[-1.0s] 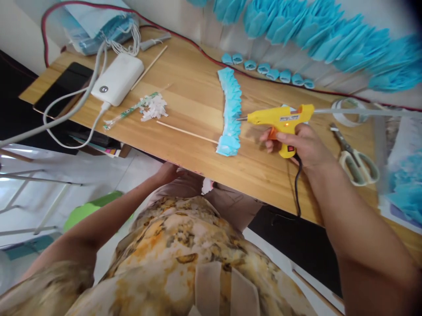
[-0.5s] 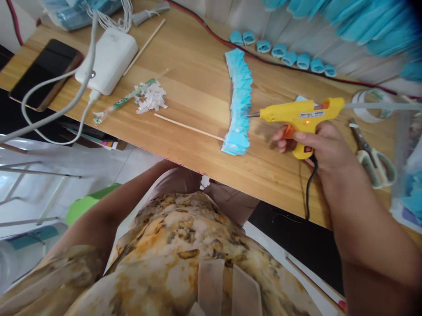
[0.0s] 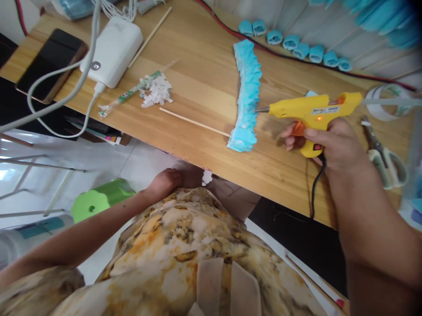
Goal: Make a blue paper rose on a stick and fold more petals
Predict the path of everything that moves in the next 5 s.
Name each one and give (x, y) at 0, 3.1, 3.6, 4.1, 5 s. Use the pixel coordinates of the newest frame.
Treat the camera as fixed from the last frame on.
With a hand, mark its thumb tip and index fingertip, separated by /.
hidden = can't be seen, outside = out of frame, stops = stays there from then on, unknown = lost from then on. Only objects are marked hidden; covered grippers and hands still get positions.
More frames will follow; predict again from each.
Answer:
yellow hot glue gun: (316, 114) (362, 74) (366, 66) (348, 78) (350, 78)
right hand: (299, 133)/(288, 131) (357, 77)/(345, 68) (371, 67)/(342, 70) (340, 85)/(325, 84) (338, 85)/(321, 84)

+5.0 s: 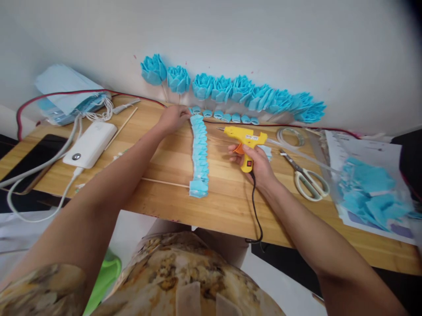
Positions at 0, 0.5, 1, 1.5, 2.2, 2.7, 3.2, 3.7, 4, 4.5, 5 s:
yellow hot glue gun: (247, 140) (248, 139) (248, 139) (247, 142) (242, 143) (239, 147) (238, 148) (236, 149) stops
left hand: (188, 116)/(189, 118) (197, 115)/(199, 117) (188, 110)/(188, 113) (171, 135)/(180, 136) (179, 148)/(188, 145) (179, 143)/(185, 145) (169, 166)/(165, 181) (161, 167)/(167, 149) (151, 167)/(159, 142) (145, 156)/(150, 158) (155, 202)/(156, 186)
right hand: (241, 146)/(236, 143) (243, 144)/(238, 142) (243, 144)/(237, 142) (240, 146)/(235, 143) (236, 150)/(230, 148) (232, 154)/(225, 156) (231, 155)/(223, 160) (229, 157)/(223, 162) stops

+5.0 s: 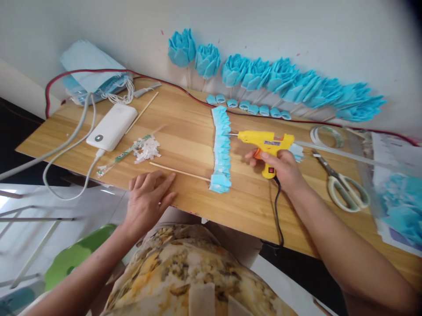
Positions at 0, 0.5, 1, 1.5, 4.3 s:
left hand: (173, 192)/(175, 176) (170, 189)/(172, 188) (169, 199)/(166, 205) (176, 221)/(184, 196) unknown

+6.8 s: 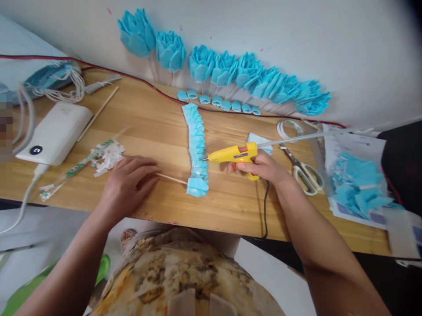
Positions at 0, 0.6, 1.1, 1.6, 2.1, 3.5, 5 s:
left hand: (157, 176)/(160, 171) (156, 177)/(161, 170) (156, 176)/(161, 171) (155, 177)/(160, 170) (152, 175)/(160, 170) outside unknown

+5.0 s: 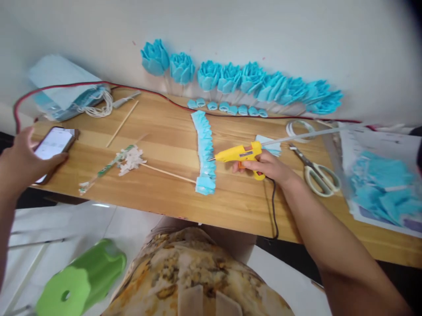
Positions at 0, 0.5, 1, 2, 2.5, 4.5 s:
yellow hot glue gun: (243, 155) (242, 155) (243, 155) (244, 152) (244, 152) (246, 147)
right hand: (240, 164)/(235, 169) (240, 164)/(234, 170) (241, 164)/(235, 169) (241, 161)/(235, 166) (242, 162)/(235, 166) (245, 154)/(237, 163)

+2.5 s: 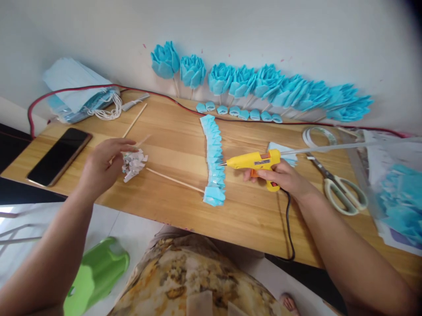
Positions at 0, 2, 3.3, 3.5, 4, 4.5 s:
yellow hot glue gun: (258, 162) (261, 157) (293, 138) (263, 154) (254, 159) (260, 156)
right hand: (255, 173)/(247, 176) (260, 166)/(249, 173) (297, 138)/(274, 142) (260, 160)/(249, 168) (252, 168)/(244, 175) (254, 163)/(245, 171)

